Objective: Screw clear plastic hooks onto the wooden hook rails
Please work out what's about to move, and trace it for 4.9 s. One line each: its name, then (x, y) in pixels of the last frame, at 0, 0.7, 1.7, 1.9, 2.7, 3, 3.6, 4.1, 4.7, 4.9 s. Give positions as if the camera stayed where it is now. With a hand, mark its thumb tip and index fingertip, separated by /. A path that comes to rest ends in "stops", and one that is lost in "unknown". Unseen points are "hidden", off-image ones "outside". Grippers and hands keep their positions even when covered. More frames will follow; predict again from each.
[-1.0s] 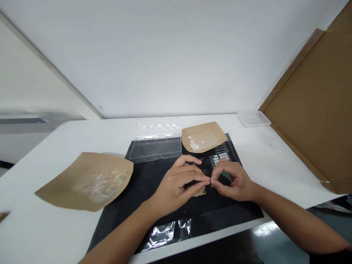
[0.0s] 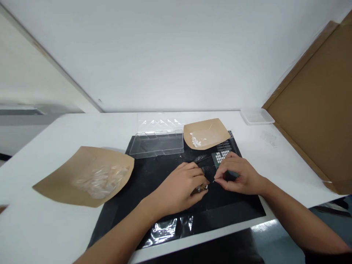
small metal peg with white top: (205, 187) (205, 187) (209, 177) (211, 175) stops
tiny clear plastic piece: (214, 181) (211, 186) (213, 176) (213, 174) (212, 174) (212, 173) hidden hidden hidden hidden
left hand: (206, 191)/(208, 188) (205, 189)/(205, 191) (208, 178)/(210, 179) (209, 176)/(212, 177) (208, 176)/(213, 179) stops
right hand: (216, 180)/(219, 181) (216, 186)/(216, 186) (218, 176)/(219, 178) (217, 173)/(218, 176) stops

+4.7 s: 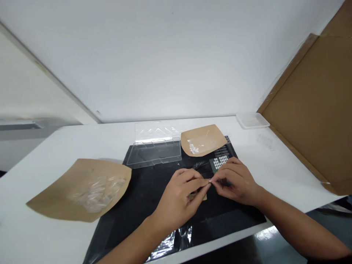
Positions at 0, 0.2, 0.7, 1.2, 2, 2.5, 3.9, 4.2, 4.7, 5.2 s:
small metal peg with white top: (210, 181) (210, 181) (210, 181) (210, 184) (212, 183) (210, 184) (211, 194) (211, 195) (208, 196) (207, 195)
left hand: (207, 184)/(211, 187) (207, 184)/(211, 187) (207, 183)/(211, 186) (207, 185)/(212, 187) (207, 185)/(213, 187) (205, 184)/(210, 187) (209, 194)/(207, 186) (210, 195)/(208, 185) (196, 176)/(195, 178) (193, 171)/(199, 167)
right hand: (214, 179)/(215, 183) (214, 178)/(216, 183) (215, 179)/(216, 183) (215, 184)/(213, 184) (215, 190)/(215, 185) (212, 186)/(214, 185) (211, 202)/(211, 192) (210, 205)/(209, 197) (209, 200)/(206, 195) (206, 201)/(203, 196)

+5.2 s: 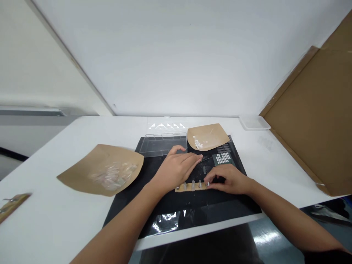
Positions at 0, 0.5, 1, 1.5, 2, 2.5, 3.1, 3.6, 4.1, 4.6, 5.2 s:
short wooden rail: (193, 187) (193, 187) (193, 187) (193, 187) (193, 187) (193, 187) (193, 187) (193, 187) (193, 187) (193, 187) (197, 177)
small metal peg with white top: (208, 184) (208, 186) (207, 185) (207, 185) (207, 185) (207, 185) (207, 185) (207, 185) (207, 185) (207, 185) (213, 176)
small metal peg with white top: (177, 188) (177, 188) (177, 188) (177, 188) (177, 188) (177, 188) (177, 188) (177, 188) (177, 188) (177, 188) (182, 177)
left hand: (198, 161)/(203, 158) (200, 162)/(199, 164) (196, 158)/(205, 153) (201, 162)/(200, 164) (189, 155)/(196, 134) (215, 175)/(225, 153) (220, 187)/(227, 155) (180, 152)/(196, 138) (189, 153)/(198, 144) (191, 157)/(203, 150) (186, 161)/(192, 158)
right hand: (208, 188)/(205, 184) (206, 192)/(204, 186) (216, 167)/(211, 170) (215, 170)/(216, 169) (228, 155)/(225, 135) (251, 140)/(207, 144) (242, 143)/(204, 149) (266, 142)/(225, 136) (199, 202)/(197, 182) (199, 196)/(197, 181) (208, 181)/(204, 168)

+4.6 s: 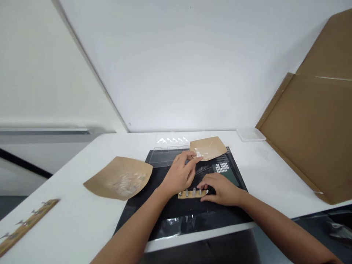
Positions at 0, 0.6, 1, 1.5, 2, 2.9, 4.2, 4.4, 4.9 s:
short wooden rail: (193, 194) (197, 181) (203, 171) (205, 173) (202, 177) (200, 181) stops
small metal peg with white top: (207, 192) (212, 183) (217, 174) (216, 177) (214, 180) hidden hidden hidden hidden
small metal peg with white top: (180, 194) (184, 184) (189, 173) (193, 169) (191, 163) (198, 155) (206, 158) stops
left hand: (192, 166)/(202, 159) (188, 169)/(193, 166) (195, 176)/(197, 169) (192, 167)/(197, 169) (192, 162)/(196, 159) (202, 152)/(202, 150) (200, 159)/(206, 157) (200, 159)/(204, 155) (200, 159)/(201, 157)
right hand: (200, 203)/(198, 188) (208, 188)/(204, 175) (213, 178)/(212, 164) (212, 181)/(210, 169) (210, 184)/(207, 175) (201, 156)/(195, 161) (207, 159)/(202, 163) (207, 159)/(202, 163) (207, 159)/(202, 160)

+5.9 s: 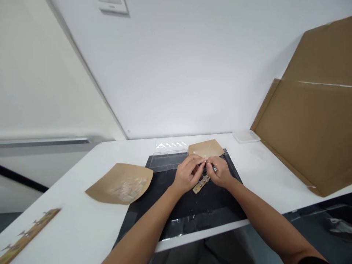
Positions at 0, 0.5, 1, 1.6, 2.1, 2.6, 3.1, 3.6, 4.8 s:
right hand: (207, 164)/(205, 167) (206, 167)/(210, 174) (206, 167)/(212, 174) (208, 166)/(213, 174) (208, 165)/(212, 173) (206, 168)/(211, 175) stops

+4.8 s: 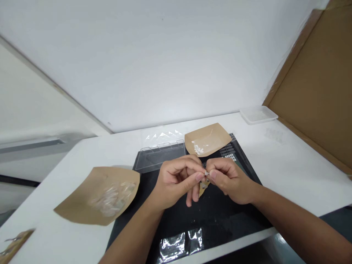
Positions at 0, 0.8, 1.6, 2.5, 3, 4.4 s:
small metal peg with white top: (207, 173) (206, 173) (206, 170) (204, 171) (204, 172) (201, 164)
left hand: (201, 176)/(207, 174) (202, 179)/(206, 175) (203, 173)/(206, 172) (203, 172)/(204, 173) (201, 171)/(202, 175) (200, 167)/(199, 166)
right hand: (205, 174)/(216, 185) (205, 172)/(217, 185) (209, 174)/(218, 184) (207, 174)/(214, 184) (205, 172)/(213, 184) (203, 166)/(204, 170)

